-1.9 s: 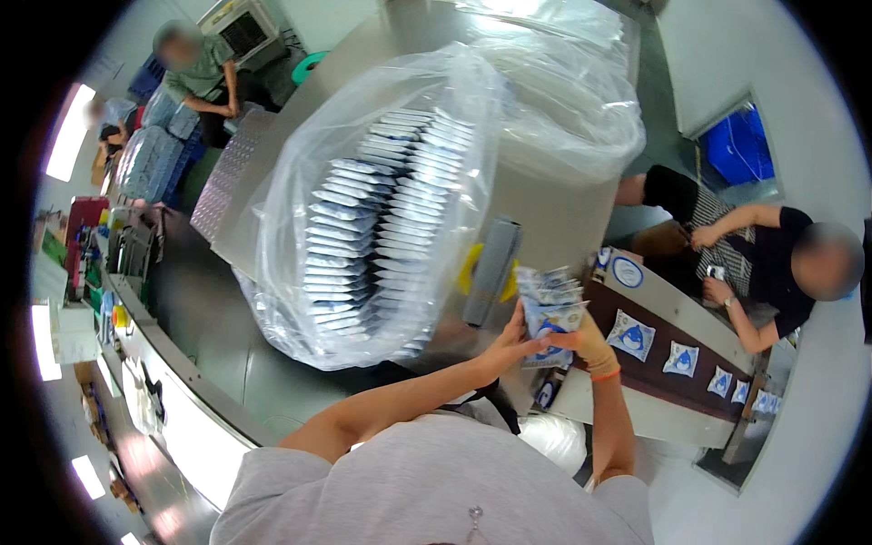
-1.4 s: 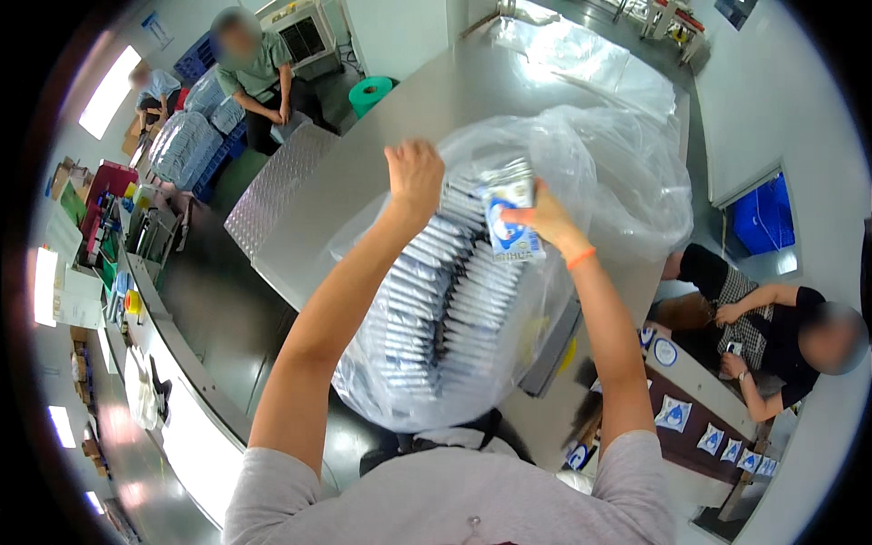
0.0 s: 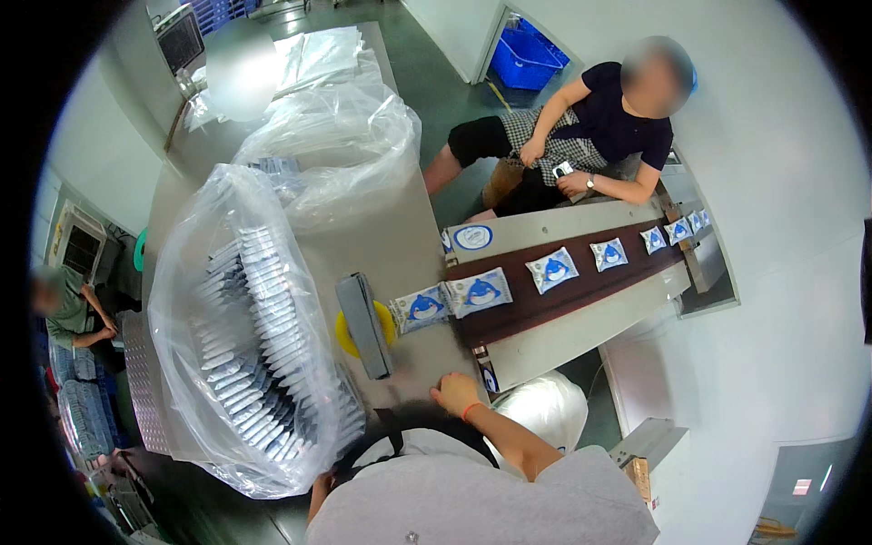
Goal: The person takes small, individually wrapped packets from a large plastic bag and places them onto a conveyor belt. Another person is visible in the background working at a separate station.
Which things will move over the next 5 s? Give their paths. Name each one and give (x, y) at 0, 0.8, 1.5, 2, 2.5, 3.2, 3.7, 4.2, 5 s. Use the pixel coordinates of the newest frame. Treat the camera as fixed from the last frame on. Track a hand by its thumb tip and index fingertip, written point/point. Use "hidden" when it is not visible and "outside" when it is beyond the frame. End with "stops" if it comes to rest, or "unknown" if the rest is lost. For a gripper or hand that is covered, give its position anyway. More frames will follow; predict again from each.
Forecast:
stack of blue-and-white packets: (421, 309) (421, 309) (436, 335) (432, 384) (219, 240) (199, 258) (199, 258) hidden hidden
left hand: (334, 458)/(336, 461) (361, 467)/(358, 462) (343, 492)/(342, 487) (118, 376)/(114, 365) (179, 232)/(181, 226) (152, 399)/(155, 391) (289, 467)/(292, 444) (276, 454)/(284, 431) (398, 411)/(397, 410)
right hand: (434, 392)/(446, 390) (549, 276)/(546, 259) (440, 347)/(420, 313) (439, 401)/(424, 362) (242, 253)/(226, 214) (243, 286)/(249, 253) (234, 272)/(242, 252) (342, 444)/(345, 415) (498, 294)/(498, 285)

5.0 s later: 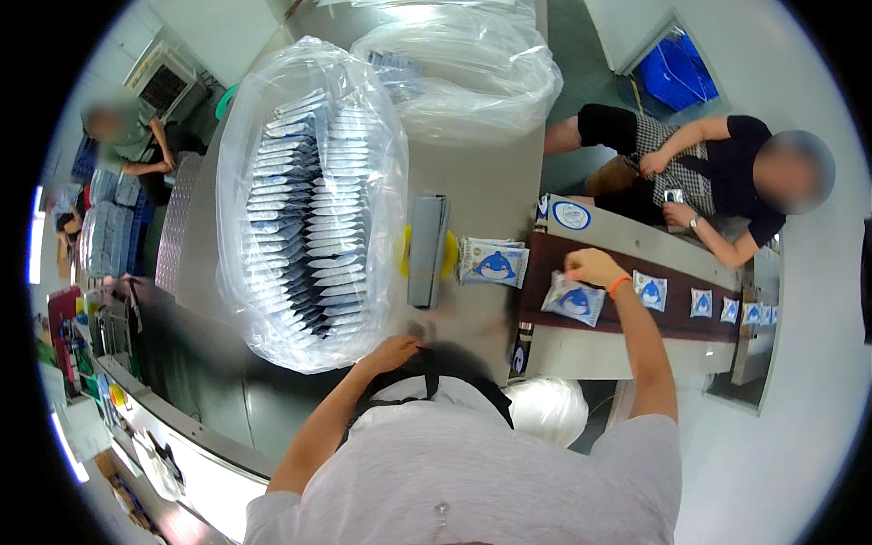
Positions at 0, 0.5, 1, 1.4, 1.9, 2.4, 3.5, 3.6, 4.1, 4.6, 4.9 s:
large clear plastic bag of packets: (311, 204) (311, 204) (311, 204) (311, 204) (318, 214) (297, 229) (313, 228) stops
stack of blue-and-white packets: (493, 263) (489, 268) (474, 311) (316, 379) (292, 296) (277, 310) hidden hidden hidden hidden hidden
stack of blue-and-white packets: hidden hidden hidden (490, 259) (490, 259) (490, 259) (490, 259) (490, 259) (490, 259) (469, 321) (459, 341)
left hand: (419, 348)/(418, 346) (481, 288)/(486, 294) (453, 366)/(451, 341) (391, 312)/(388, 285) (371, 364)/(363, 357) (377, 383)/(382, 358) (342, 317)/(344, 300) (342, 319)/(343, 302) (342, 324)/(347, 309) (344, 322)/(348, 308) (351, 326)/(348, 305)
right hand: (568, 280)/(571, 271) (483, 286)/(484, 256) (475, 327)/(491, 293) (484, 331)/(405, 331) (339, 289)/(347, 240) (337, 332)/(326, 306) (407, 307)/(399, 282) (515, 255)/(510, 233) (533, 232)/(519, 210) (480, 336)/(483, 298) (466, 357)/(472, 327)

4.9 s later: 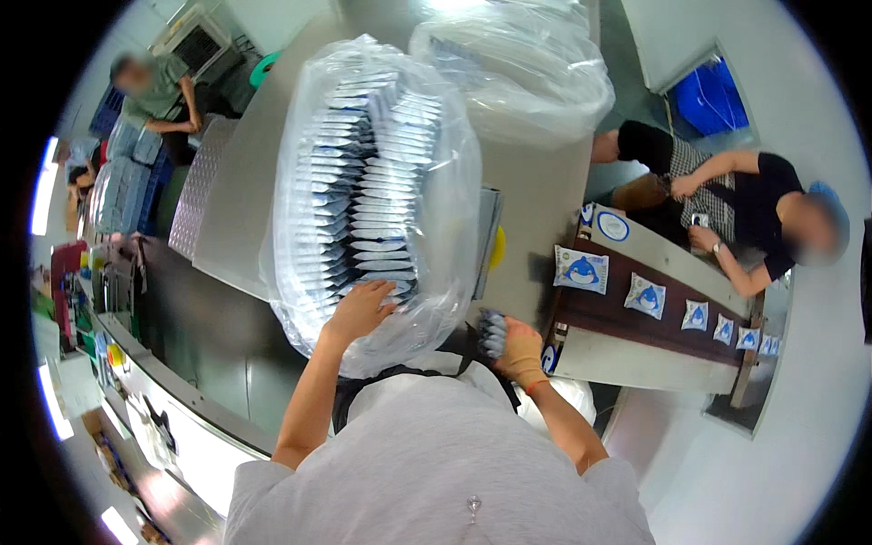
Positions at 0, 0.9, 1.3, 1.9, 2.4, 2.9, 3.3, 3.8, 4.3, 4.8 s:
stack of blue-and-white packets: (495, 335) (371, 259) hidden hidden hidden hidden hidden hidden hidden hidden
stack of blue-and-white packets: hidden (535, 261) (535, 261) (535, 261) (535, 261) (535, 261) (526, 292) (493, 238) (366, 210) (374, 209)
left hand: (394, 308)/(393, 286) (376, 304)/(373, 299) (397, 247)/(387, 234) (381, 247)/(379, 233) (547, 319)/(550, 320) (520, 295)/(527, 308) (513, 284)/(530, 284) (416, 324)/(415, 285) (251, 331)/(252, 323) (379, 194)/(373, 182)
right hand: (498, 352)/(508, 323) (380, 264)/(383, 229) (457, 257)/(457, 243) (509, 334)/(509, 333) (620, 286)/(624, 276) (556, 251)/(542, 222) (524, 293)/(523, 269) (503, 277)/(489, 227) (370, 234)/(376, 177) (386, 207)/(394, 195)

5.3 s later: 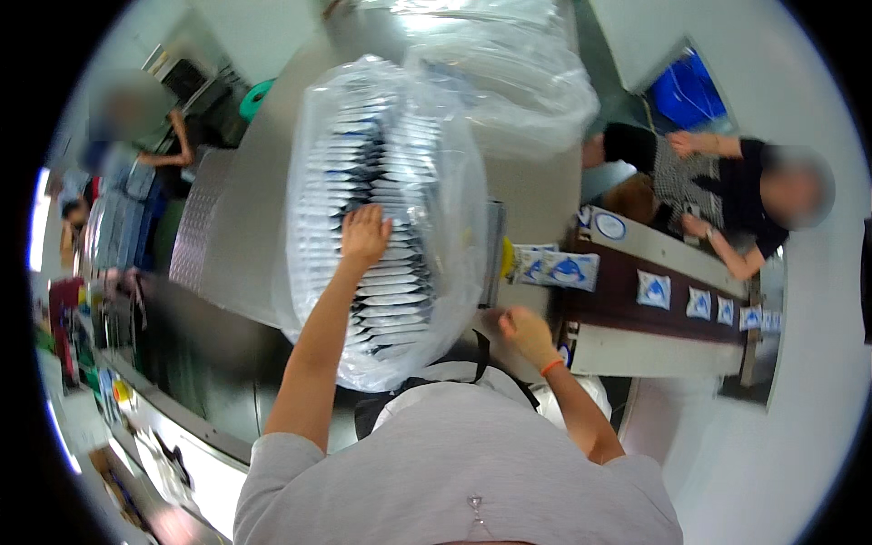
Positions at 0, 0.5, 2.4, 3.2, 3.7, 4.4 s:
stack of blue-and-white packets: (537, 266) (537, 266) (512, 269) (399, 188) hidden hidden
left hand: (389, 221)/(379, 208) (377, 222)/(369, 205) (410, 243)/(393, 216) (376, 233)/(364, 214) (408, 196)/(402, 170) (390, 220)/(384, 192)
right hand: (504, 322)/(510, 319) (520, 330)/(520, 326) (521, 284)/(508, 255) (378, 205)/(386, 163) (505, 282)/(507, 275) (526, 331)/(524, 329)

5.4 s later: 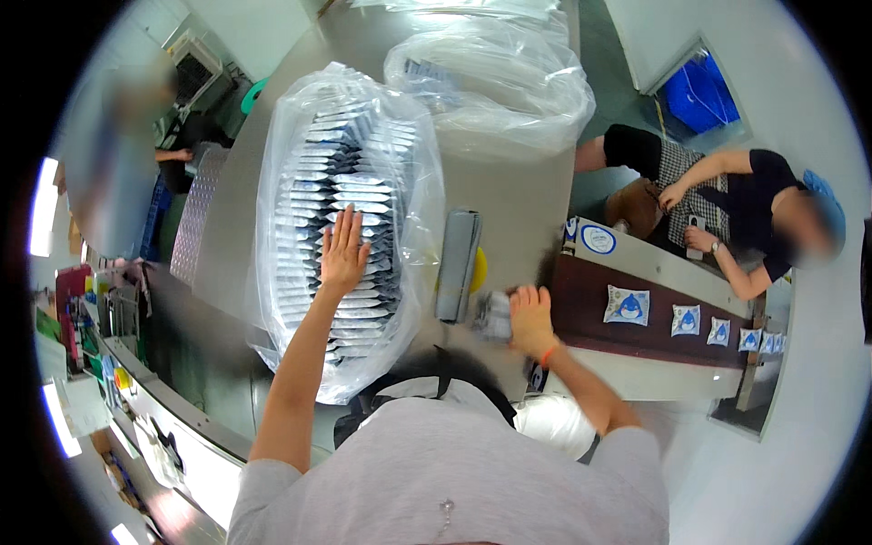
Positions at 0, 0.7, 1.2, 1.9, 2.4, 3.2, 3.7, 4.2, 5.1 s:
large clear plastic bag of packets: (350, 229) (350, 229) (350, 229) (350, 229) (350, 229) (350, 229) (350, 229) (350, 229) (355, 185)
stack of blue-and-white packets: (499, 316) (379, 177) (391, 158) hidden hidden hidden hidden hidden hidden
stack of blue-and-white packets: hidden hidden hidden (520, 278) (520, 278) (530, 280) (486, 346) (503, 275) (387, 122)
left hand: (367, 243)/(359, 212) (389, 220)/(379, 192) (387, 218)/(371, 190) (379, 215)/(367, 187) (366, 230)/(357, 202) (362, 248)/(354, 218) (371, 249)/(359, 217) (344, 125)/(347, 85) (362, 58)/(369, 57)
right hand: (513, 338)/(517, 298) (395, 189)/(397, 168) (383, 175)/(392, 134) (472, 302)/(478, 291) (480, 366)/(485, 366) (552, 289)/(548, 262) (501, 364)/(504, 324) (514, 302)/(510, 263) (385, 140)/(400, 103)

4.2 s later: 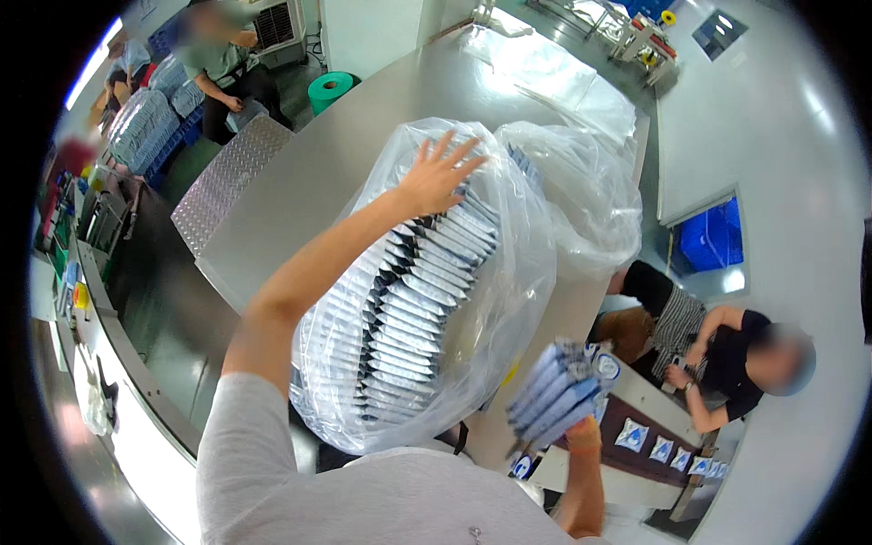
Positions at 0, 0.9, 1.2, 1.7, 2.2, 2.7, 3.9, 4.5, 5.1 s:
large clear plastic bag of packets: (425, 286) (436, 259) (439, 262) (418, 272) (397, 282) (406, 285) (406, 285) (384, 307) (380, 320)
stack of blue-and-white packets: (556, 394) (471, 200) (484, 208) hidden hidden hidden hidden hidden hidden
stack of blue-and-white packets: hidden hidden hidden (528, 377) (528, 377) (528, 377) (530, 426) (374, 349) (331, 364)
left hand: (448, 195)/(475, 160) (488, 133)/(493, 135) (444, 218)/(469, 167) (290, 365)/(284, 369) (219, 369)/(228, 360) (235, 411)/(247, 405) (315, 370)/(261, 334) (272, 356)/(280, 357) (263, 369)/(228, 337)
right hand: (549, 412)/(549, 377) (460, 214)/(487, 184) (471, 241)/(486, 218) (475, 446)/(478, 446) (522, 423)/(521, 420) (589, 418)/(596, 404) (537, 444)/(530, 415) (365, 385)/(371, 346) (319, 411)/(316, 361)

